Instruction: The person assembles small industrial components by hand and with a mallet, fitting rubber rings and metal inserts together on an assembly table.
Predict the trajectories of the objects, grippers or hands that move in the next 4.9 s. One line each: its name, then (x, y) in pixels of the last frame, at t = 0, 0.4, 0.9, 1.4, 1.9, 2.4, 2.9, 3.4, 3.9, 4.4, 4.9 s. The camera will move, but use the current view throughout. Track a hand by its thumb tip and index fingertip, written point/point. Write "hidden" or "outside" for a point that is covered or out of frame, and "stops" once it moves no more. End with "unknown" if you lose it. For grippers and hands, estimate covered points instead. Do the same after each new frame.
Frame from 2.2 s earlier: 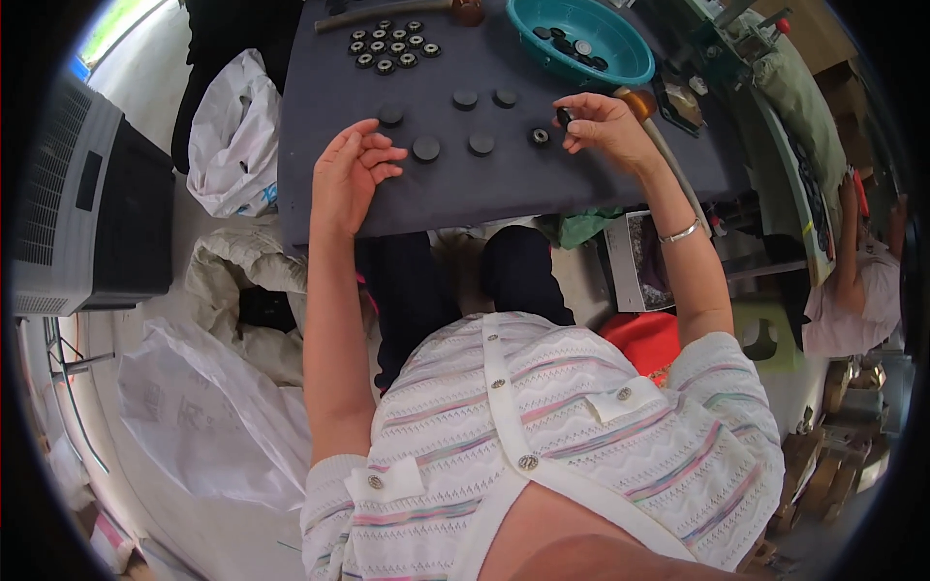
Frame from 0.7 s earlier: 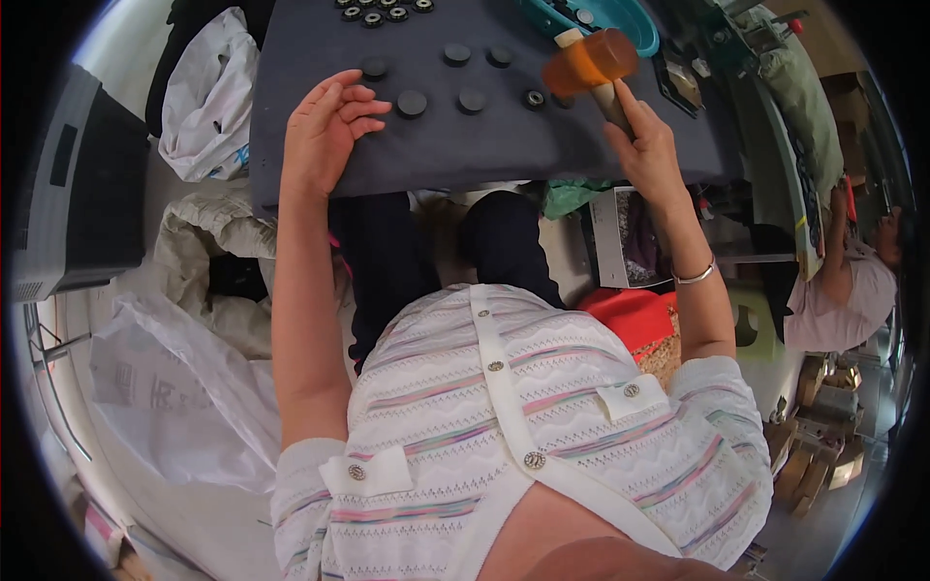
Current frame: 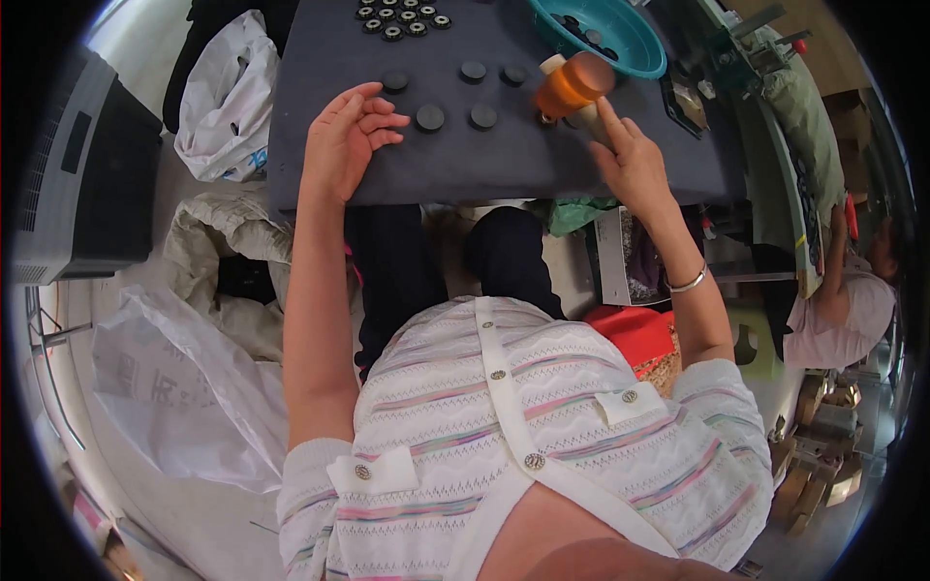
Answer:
orange-headed mallet: (584, 105) (620, 111) (639, 112) (652, 127) (652, 127) (652, 127) (648, 124) (614, 117) (606, 75) (604, 78) (545, 70)
round black cap: (572, 117) (572, 117) (572, 117) (561, 109) (543, 113) (534, 117) (522, 118) stops
right hand: (595, 149)/(599, 97) (623, 148)/(630, 108) (631, 123)/(636, 105) (561, 119)/(559, 101) (547, 123)/(538, 102) (534, 129)/(537, 109) (646, 152)/(661, 149) (620, 174)/(622, 127) (616, 158)/(614, 93) (617, 152)/(620, 87) (569, 122)/(554, 63)

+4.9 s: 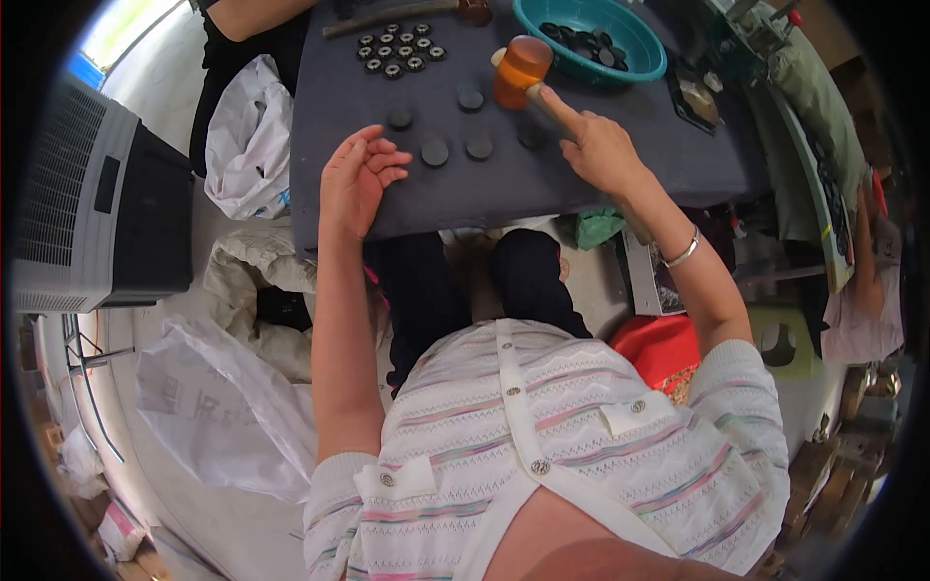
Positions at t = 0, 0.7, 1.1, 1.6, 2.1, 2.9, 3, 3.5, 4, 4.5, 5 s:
orange-headed mallet: (535, 90) (517, 42) (489, 52) (494, 98) (487, 136) (449, 141) (442, 111) (405, 74) (557, 75) (688, 137) (685, 137)
right hand: (570, 138)/(545, 81) (554, 111)/(533, 46) (532, 118)/(504, 59) (557, 176)/(515, 114) (544, 190)/(503, 134) (512, 186)/(468, 129) (507, 160)/(463, 98) (468, 122)/(428, 66) (576, 150)/(582, 81) (673, 150)/(677, 135) (572, 138)/(582, 111)

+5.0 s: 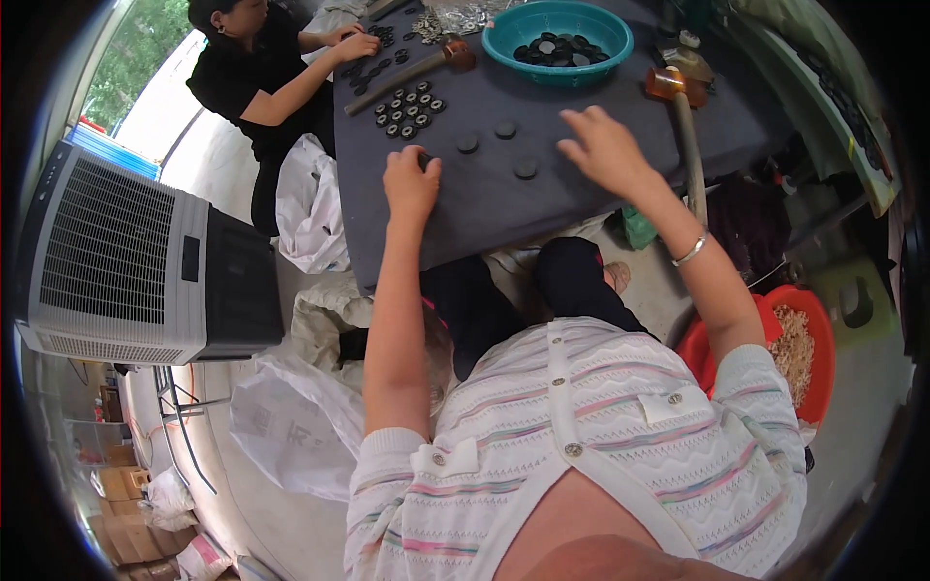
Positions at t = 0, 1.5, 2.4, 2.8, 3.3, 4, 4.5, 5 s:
stack of capped black wheels: (424, 161) (437, 195) (352, 334) (353, 340) (360, 337) (364, 338) (373, 336) hidden
left hand: (441, 162)/(426, 153) (410, 183)/(427, 175) (334, 330)/(333, 319) (333, 348)/(330, 331) (338, 330)/(348, 316) (343, 327)/(361, 320) (349, 333)/(365, 322) (358, 355)/(373, 353)
right hand: (569, 145)/(570, 117) (439, 196)/(418, 177) (327, 322)/(313, 319) (331, 309)/(320, 301) (350, 321)/(333, 317) (353, 321)/(341, 312) (345, 306)/(345, 296) (365, 295)/(359, 287)

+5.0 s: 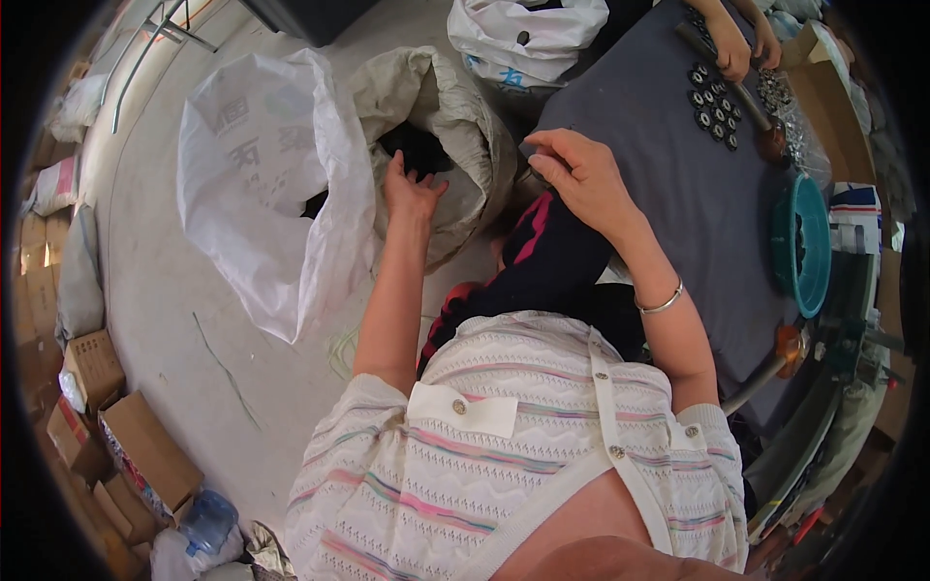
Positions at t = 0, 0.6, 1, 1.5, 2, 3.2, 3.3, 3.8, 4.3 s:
bunch of black wheels with metal inserts: (715, 106) (715, 106) (715, 106) (706, 113) (689, 146) (724, 170) stops
left hand: (397, 153)/(402, 161) (451, 200)/(443, 189) (452, 158)/(455, 150) (720, 105)/(731, 89) (713, 141)/(719, 118) (776, 225)/(799, 211) (766, 233)/(790, 212) (769, 253)/(785, 228) (784, 234)/(790, 224)
right hand: (535, 161)/(534, 144) (651, 210)/(653, 197) (720, 200)/(725, 193) (715, 111)/(726, 97) (710, 146)/(719, 130) (779, 276)/(785, 273) (779, 273)/(783, 269) (787, 276)/(787, 274) (789, 276)/(791, 276)

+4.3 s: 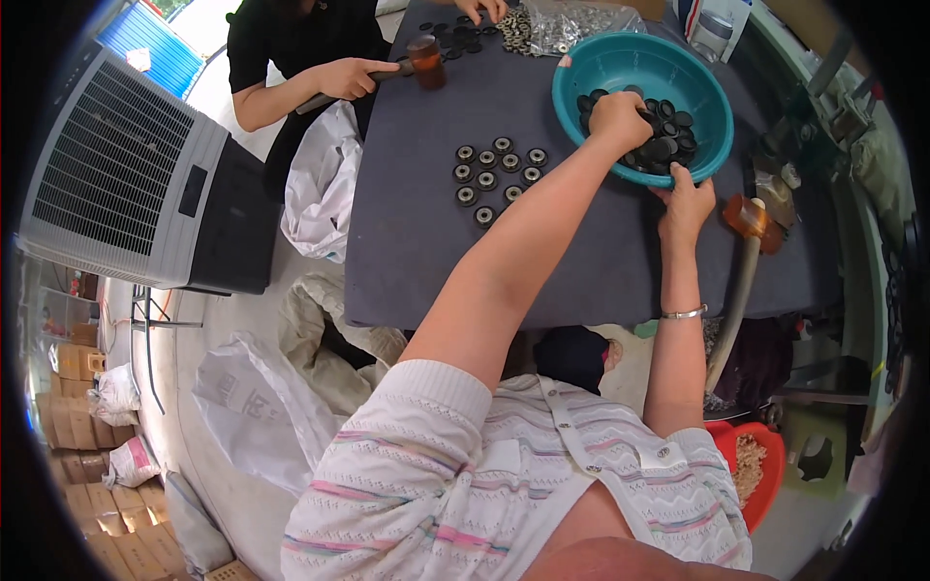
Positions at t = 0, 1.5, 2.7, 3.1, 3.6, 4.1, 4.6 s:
stack of round black caps: (639, 123) (479, 262) (440, 244) (450, 239) (451, 239) (450, 242) (458, 251)
round black cap: hidden (498, 267) (587, 228) (548, 190) (546, 189) (565, 196) (576, 218)
black wheel with metal insert: hidden (534, 197) (534, 197) (534, 197) (539, 197) (557, 204) hidden
left hand: (642, 129)/(639, 112) (471, 231)/(486, 228) (437, 226)/(442, 220) (447, 217)/(451, 213) (449, 218)/(453, 215) (448, 220)/(457, 215) (459, 229)/(474, 219)
right hand: (676, 162)/(681, 157) (498, 278)/(489, 248) (585, 245)/(584, 220) (556, 201)/(545, 175) (551, 201)/(543, 177) (565, 206)/(569, 188) (473, 238)/(452, 216)

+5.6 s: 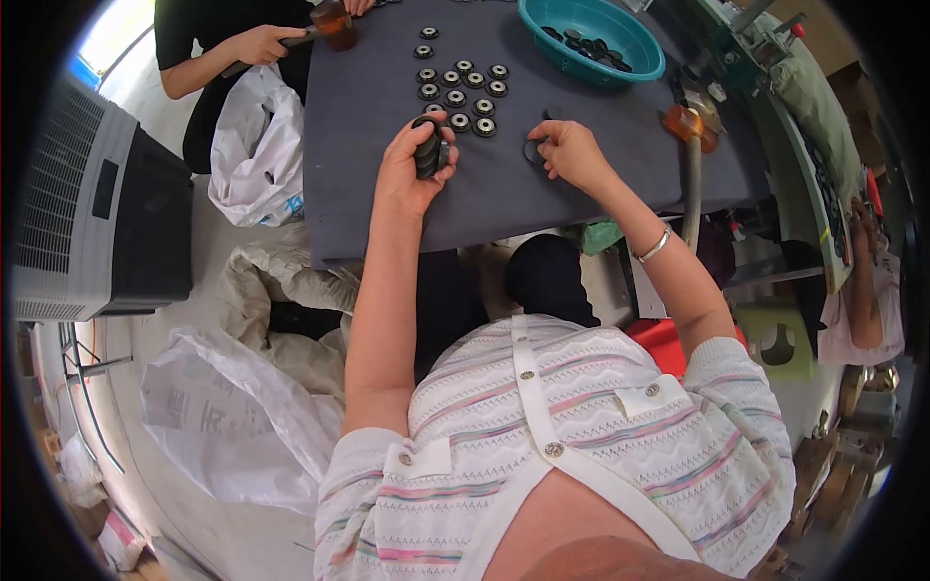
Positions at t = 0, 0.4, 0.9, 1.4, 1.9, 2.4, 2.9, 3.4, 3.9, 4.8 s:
stack of round black caps: (430, 148) (430, 149) (432, 147) (456, 176) (447, 199) (409, 175) stops
round black cap: (535, 150) (513, 125) (486, 125) (483, 124) (480, 123) (476, 122) (476, 122) (467, 133) hidden hidden
round black cap: hidden hidden hidden hidden hidden (482, 171) (487, 176) (487, 176) (489, 176) (466, 145)
black wheel with metal insert: hidden hidden hidden hidden hidden (434, 112) (434, 112) (434, 112) (434, 112) (463, 150)
left hand: (427, 124)/(440, 117) (427, 124)/(440, 117) (429, 123)/(442, 116) (462, 155)/(479, 151) (454, 170)/(472, 168) (405, 147)/(424, 127) (405, 145)/(423, 127) stops
right hand: (538, 148)/(530, 138) (517, 141)/(504, 117) (491, 136)/(479, 119) (494, 148)/(471, 123) (482, 180)/(458, 160) (479, 166)/(476, 159) (482, 136)/(482, 121) (469, 138)/(469, 121) (490, 183)/(480, 157) (469, 152)/(458, 134)

